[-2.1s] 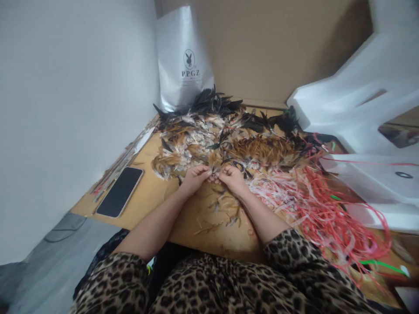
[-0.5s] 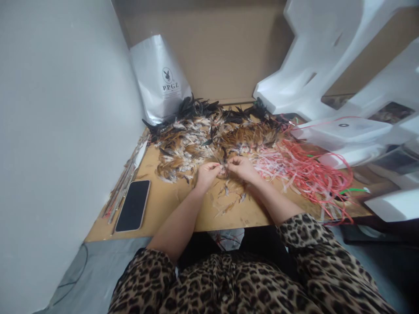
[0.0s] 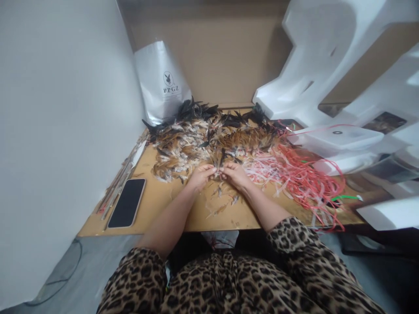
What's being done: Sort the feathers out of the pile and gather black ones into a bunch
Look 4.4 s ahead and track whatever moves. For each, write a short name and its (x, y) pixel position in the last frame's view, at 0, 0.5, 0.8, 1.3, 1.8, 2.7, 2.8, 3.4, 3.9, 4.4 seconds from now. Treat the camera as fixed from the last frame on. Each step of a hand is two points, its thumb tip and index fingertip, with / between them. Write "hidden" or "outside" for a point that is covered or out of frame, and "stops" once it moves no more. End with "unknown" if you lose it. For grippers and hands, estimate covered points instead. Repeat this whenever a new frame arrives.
brown feather bunch: (217, 163) (219, 162) (219, 161) (220, 161) (224, 154) (246, 140) (246, 139) (241, 139) hidden hidden
left hand: (217, 170)/(215, 170) (219, 168)/(216, 168) (219, 170)/(216, 170) (221, 170)/(219, 172) (221, 169)/(219, 165) (210, 162)/(210, 161) (210, 162)/(209, 160) (194, 154)/(195, 153) (175, 149)/(179, 150) (155, 149)/(165, 150)
right hand: (220, 169)/(223, 171) (220, 165)/(222, 168) (219, 167)/(222, 167) (220, 166)/(223, 169) (230, 155)/(233, 161) (248, 146)/(247, 147) (247, 144)/(246, 144) (238, 141)/(238, 139) (222, 140)/(220, 139) (180, 163)/(185, 160)

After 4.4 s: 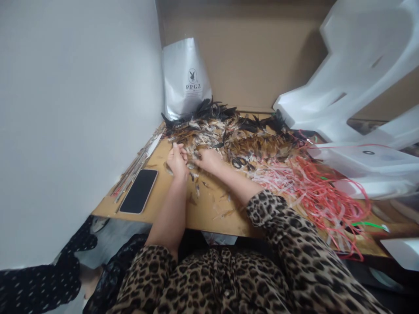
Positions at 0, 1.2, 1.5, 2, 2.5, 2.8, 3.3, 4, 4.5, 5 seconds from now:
brown and white feather bunch: hidden (199, 149) (203, 151) (210, 152) (213, 156) (215, 157) (220, 162) (223, 162) (223, 162) (222, 159)
left hand: (174, 143)/(182, 146) (197, 147)/(200, 150) (201, 149)/(203, 151) (208, 152)/(210, 155) (213, 154)/(213, 158) (214, 157)/(214, 159) (221, 162)/(219, 166) (221, 164)/(220, 167) (221, 164)/(220, 166) (219, 159)/(217, 161)
right hand: (194, 161)/(198, 158) (219, 161)/(221, 163) (230, 156)/(230, 158) (228, 163)/(229, 164) (224, 168)/(224, 166) (226, 164)/(228, 165) (226, 159)/(229, 161) (225, 162)/(226, 163) (226, 163)/(227, 164) (228, 160)/(230, 161)

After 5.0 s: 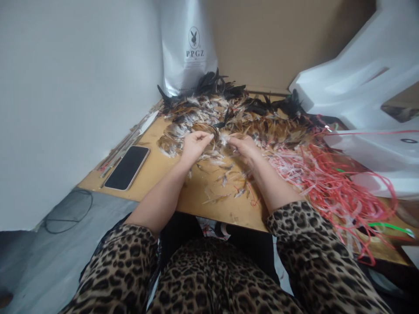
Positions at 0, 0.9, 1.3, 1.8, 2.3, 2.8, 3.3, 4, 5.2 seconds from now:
left hand: (214, 136)/(212, 139) (216, 140)/(215, 143) (218, 142)/(217, 144) (219, 143)/(216, 144) (217, 144)/(215, 142) (221, 143)/(216, 143) stops

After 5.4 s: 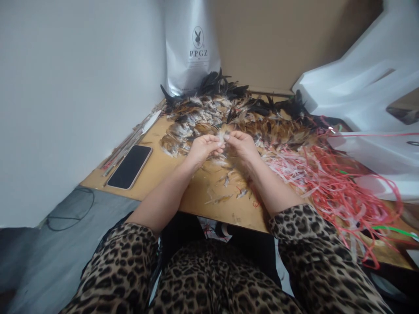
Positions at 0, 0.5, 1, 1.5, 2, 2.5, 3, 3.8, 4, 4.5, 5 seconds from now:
brown and white feather bunch: (223, 135) (218, 135) (214, 132) (211, 131) (215, 135) (216, 136) (218, 139) (222, 138) (221, 139) (222, 141) (213, 136)
left hand: (224, 143)/(220, 142) (221, 141)/(218, 142) (217, 137)/(215, 138) (214, 135)/(212, 137) (218, 138)/(215, 140) (217, 142)/(215, 141) (218, 145)/(216, 144) (221, 143)/(221, 143) (222, 144)/(222, 145) (224, 148)/(224, 149) (216, 137)/(214, 141)
right hand: (224, 136)/(229, 141) (233, 129)/(227, 133) (227, 137)/(225, 137) (232, 144)/(235, 146) (228, 161)/(231, 160) (238, 142)/(234, 142) (231, 142)/(229, 142) (227, 140)/(229, 142) (227, 140)/(228, 142) (223, 142)/(225, 145) (227, 154)/(228, 157)

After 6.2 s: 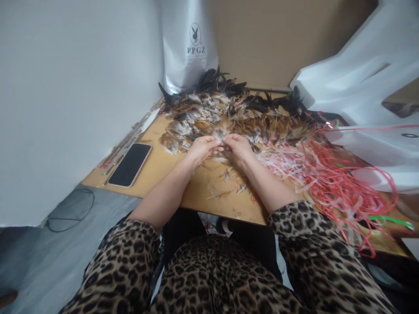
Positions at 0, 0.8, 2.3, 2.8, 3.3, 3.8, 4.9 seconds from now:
right hand: (221, 138)/(225, 141) (223, 137)/(228, 141) (226, 141)/(227, 141) (227, 136)/(229, 141) (229, 137)/(230, 133) (224, 137)/(228, 137) (224, 137)/(227, 138)

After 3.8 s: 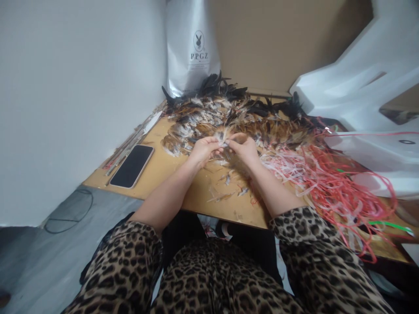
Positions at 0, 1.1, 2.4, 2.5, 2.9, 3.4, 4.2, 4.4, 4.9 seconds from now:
brown and white feather bunch: (223, 138) (223, 139) (224, 139) (224, 139) (224, 140) (221, 138) (223, 138) (225, 138) (215, 134)
left hand: (224, 144)/(220, 143) (225, 144)/(221, 145) (227, 145)/(223, 146) (227, 145)/(222, 146) (228, 147)/(226, 149) (223, 142)/(223, 143) (227, 146)/(226, 148) (227, 146)/(227, 148) (217, 136)/(216, 139)
right hand: (226, 140)/(230, 141) (226, 140)/(229, 141) (226, 139)/(230, 146) (226, 139)/(229, 146) (225, 142)/(228, 143) (223, 147)/(223, 142) (225, 142)/(227, 145) (224, 141)/(228, 145) (230, 148)/(231, 151)

